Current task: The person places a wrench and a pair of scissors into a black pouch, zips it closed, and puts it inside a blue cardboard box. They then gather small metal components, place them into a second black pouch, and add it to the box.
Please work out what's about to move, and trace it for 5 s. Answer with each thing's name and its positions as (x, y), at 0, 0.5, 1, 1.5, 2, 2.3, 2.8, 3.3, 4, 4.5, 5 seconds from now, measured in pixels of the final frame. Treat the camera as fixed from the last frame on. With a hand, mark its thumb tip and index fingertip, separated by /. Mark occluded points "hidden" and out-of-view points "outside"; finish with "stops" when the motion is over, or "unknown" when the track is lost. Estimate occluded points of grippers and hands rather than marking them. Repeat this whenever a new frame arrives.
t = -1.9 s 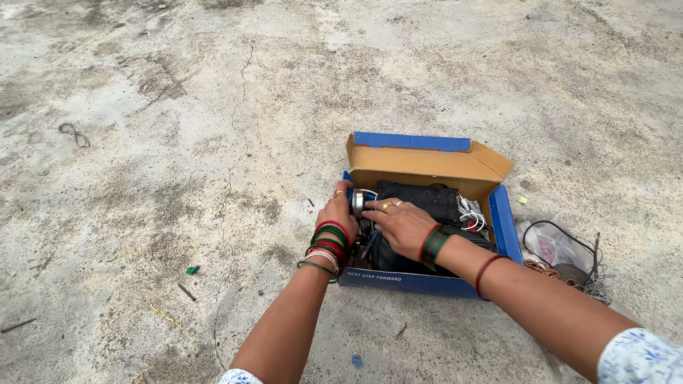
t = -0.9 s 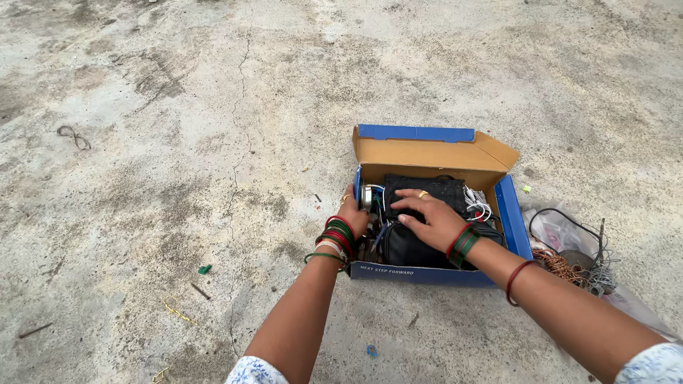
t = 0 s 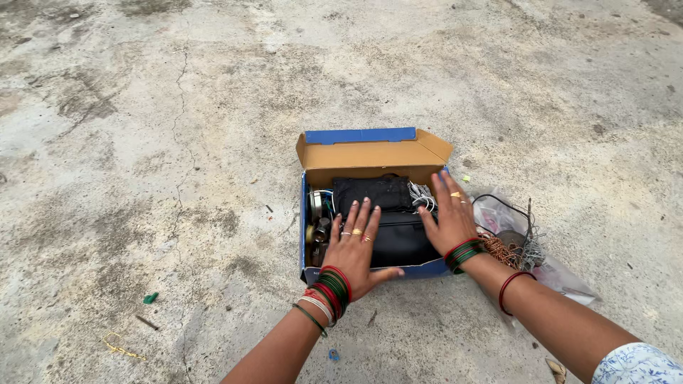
blue cardboard box with hinged lid: (376, 210) (376, 210) (376, 210) (386, 206) (384, 195) (384, 205) (401, 231) (374, 211) stops
tangled silver wire bundle: (530, 253) (530, 253) (530, 253) (530, 253) (530, 253) (530, 253) (530, 253) (530, 253) (549, 246) (523, 175) (386, 196)
left hand: (401, 274)/(374, 207) (420, 269)/(395, 207) (424, 263)/(406, 208) (436, 264)/(391, 200) (435, 258)/(390, 197) (432, 263)/(386, 202) (298, 253)/(304, 242) (463, 240)/(461, 203) (475, 286)/(483, 252) (461, 174)/(425, 157) (345, 205)/(336, 195)
right hand: (421, 211)/(436, 177) (448, 215)/(455, 195) (452, 230)/(463, 199) (448, 151)/(445, 157) (450, 140)/(448, 138) (456, 171)/(451, 154) (476, 213)/(472, 187) (505, 213)/(502, 209) (532, 244)/(538, 247) (520, 185)/(504, 161) (399, 201)/(390, 186)

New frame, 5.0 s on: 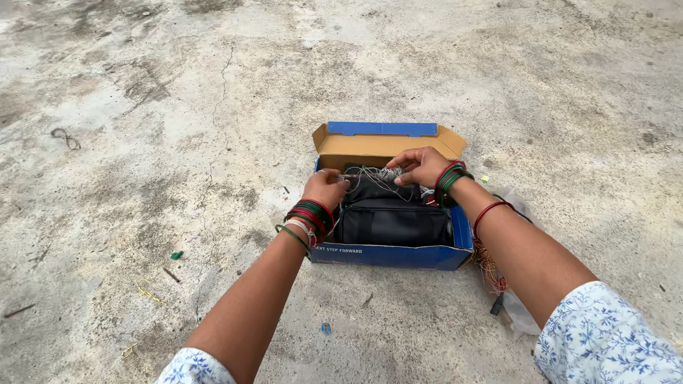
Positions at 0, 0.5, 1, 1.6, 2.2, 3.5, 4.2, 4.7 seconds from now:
tangled silver wire bundle: (382, 176) (381, 187) (363, 181) stops
tangled copper wire bundle: (486, 267) (486, 267) (486, 267) (479, 225) (441, 165) (414, 170) (420, 173) (424, 175)
left hand: (344, 184)/(338, 175) (343, 209)/(337, 199) (416, 191)/(426, 163) (446, 225)/(455, 213) (420, 147)/(408, 127) (405, 169)/(402, 143) (437, 173)/(438, 132) (469, 197)/(482, 163)
right hand: (396, 182)/(388, 168) (433, 190)/(432, 176) (474, 181)/(461, 170) (488, 233)/(497, 220) (445, 160)/(442, 157) (409, 175)/(424, 140) (446, 176)/(464, 126) (506, 194)/(521, 148)

